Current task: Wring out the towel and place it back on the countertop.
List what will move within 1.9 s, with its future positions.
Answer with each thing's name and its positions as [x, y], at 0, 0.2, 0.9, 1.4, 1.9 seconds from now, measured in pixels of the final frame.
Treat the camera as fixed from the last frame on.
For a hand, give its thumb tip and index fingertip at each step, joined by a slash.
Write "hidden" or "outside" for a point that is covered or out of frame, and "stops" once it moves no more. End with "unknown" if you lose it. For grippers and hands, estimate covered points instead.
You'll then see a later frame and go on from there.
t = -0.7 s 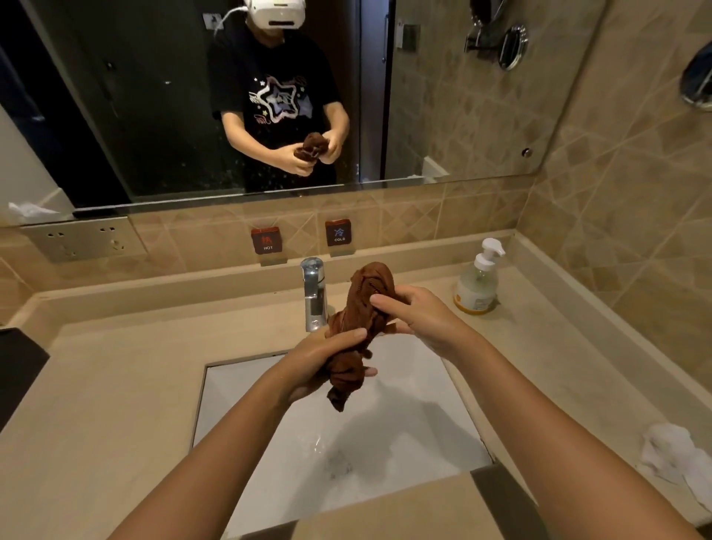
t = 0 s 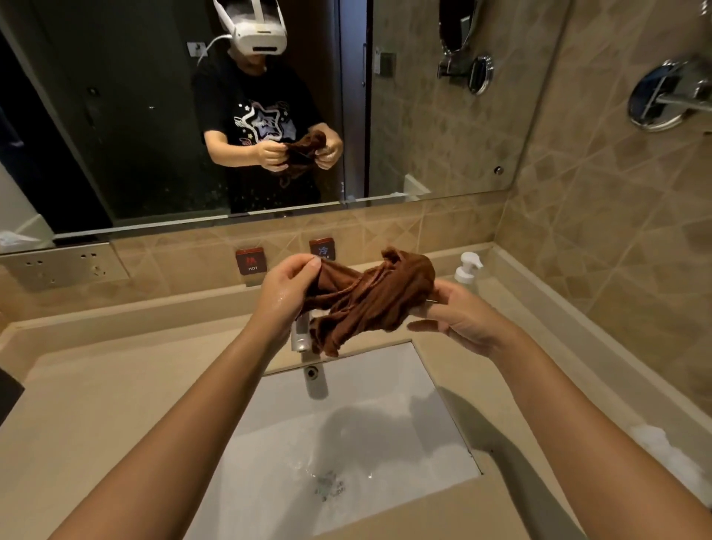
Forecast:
brown towel: [369, 296] [380, 306] [522, 256] [553, 253] [548, 297]
left hand: [316, 259]/[330, 265] [353, 212]/[372, 216] [558, 141]/[575, 136] [554, 162]/[561, 160] [534, 231]/[538, 234]
right hand: [406, 310]/[394, 288] [433, 290]/[407, 297] [545, 237]/[537, 245] [617, 199]/[617, 197] [590, 255]/[572, 248]

